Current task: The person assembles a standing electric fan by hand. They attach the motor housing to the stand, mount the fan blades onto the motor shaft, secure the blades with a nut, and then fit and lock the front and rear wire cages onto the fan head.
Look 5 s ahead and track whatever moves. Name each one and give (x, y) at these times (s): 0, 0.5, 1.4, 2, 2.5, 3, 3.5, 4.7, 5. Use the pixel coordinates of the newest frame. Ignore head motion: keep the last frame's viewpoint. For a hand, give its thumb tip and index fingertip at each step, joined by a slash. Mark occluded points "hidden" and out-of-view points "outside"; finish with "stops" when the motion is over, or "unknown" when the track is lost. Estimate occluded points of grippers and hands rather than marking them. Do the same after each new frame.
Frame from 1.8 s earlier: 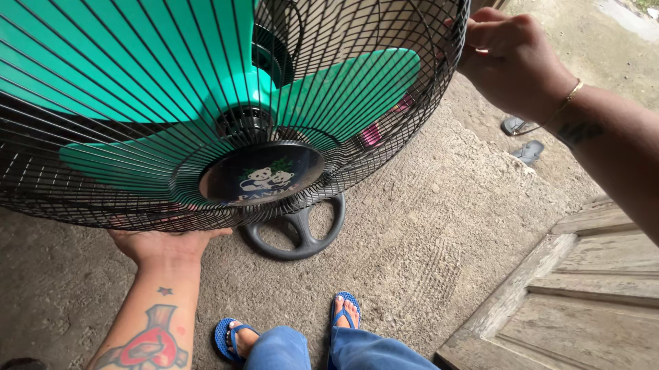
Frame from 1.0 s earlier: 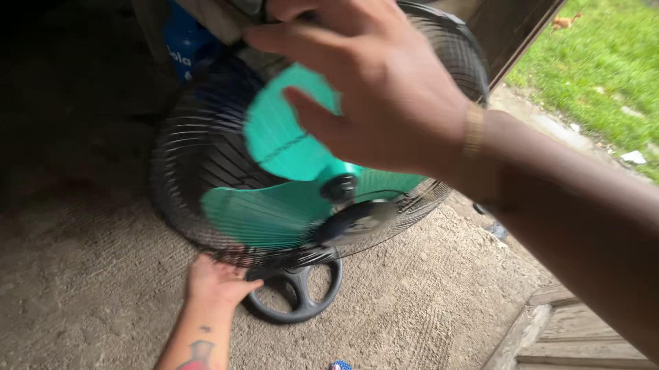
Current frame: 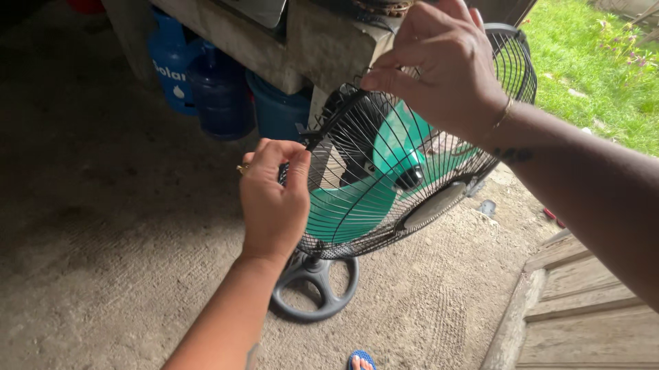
standing fan with green blades and black wire cage: (396, 170) (390, 161) (394, 164) (392, 161) (384, 165) (404, 170) (381, 169) (382, 188) (379, 187)
left hand: (312, 149)/(307, 153) (302, 137)/(296, 139) (291, 118)/(294, 132) (290, 135)/(309, 152) (253, 98)/(285, 130) (253, 254)/(275, 254) (273, 246)/(292, 240) (305, 187)/(319, 238) (305, 181)/(327, 236)
right hand: (376, 87)/(385, 75) (362, 85)/(380, 71) (364, 84)/(377, 71) (364, 86)/(374, 74) (368, 80)/(379, 68) (402, 106)/(413, 28) unknown

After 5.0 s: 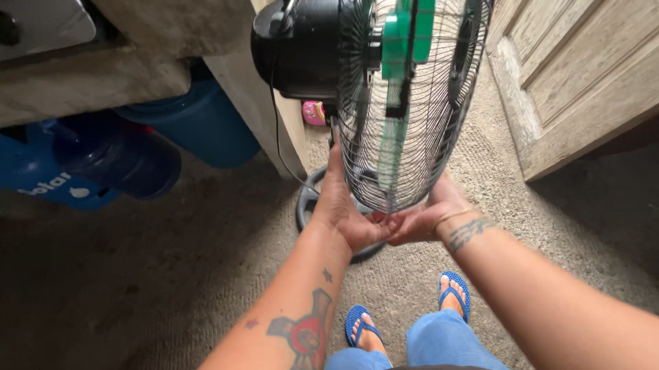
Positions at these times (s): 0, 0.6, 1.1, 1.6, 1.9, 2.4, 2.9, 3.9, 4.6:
standing fan with green blades and black wire cage: (396, 82) (395, 88) (397, 85) (342, 96) (301, 122) (314, 126) (367, 129) (407, 66) (377, 67)
left hand: (333, 140)/(383, 170) (327, 157)/(371, 181) (325, 158)/(369, 182) (414, 236)/(408, 246) (484, 172)/(452, 175) (498, 141)/(483, 140) outside outside (517, 78)/outside
right hand: (420, 147)/(378, 178) (417, 163)/(387, 169) (438, 165)/(386, 193) (448, 135)/(435, 148) (421, 90)/(409, 103) (422, 80)/(402, 92) (450, 52)/(409, 89) (441, 79)/(407, 102) (444, 88)/(415, 116)

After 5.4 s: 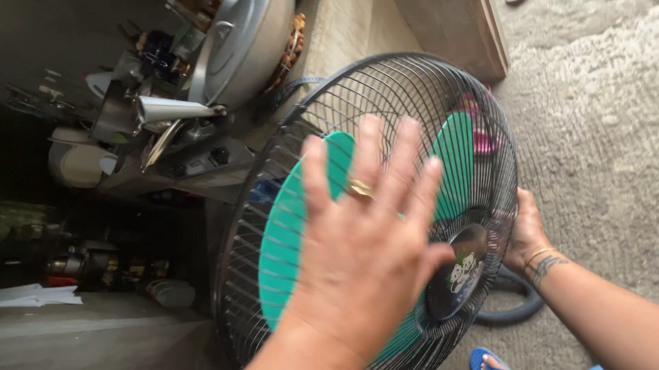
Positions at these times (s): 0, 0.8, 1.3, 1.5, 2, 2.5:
standing fan with green blades and black wire cage: (391, 216) (383, 219) (385, 225) (384, 216) (381, 213) (376, 217)
left hand: (443, 259)/(433, 162) (336, 254)/(264, 112) (336, 235)/(262, 113) (341, 238)/(270, 113) (345, 228)/(281, 107) (347, 222)/(282, 106)
right hand: (520, 185)/(475, 202) (508, 170)/(478, 181) (508, 164)/(474, 183) (504, 163)/(474, 198) (477, 106)/(454, 118) (445, 52)/(439, 63)

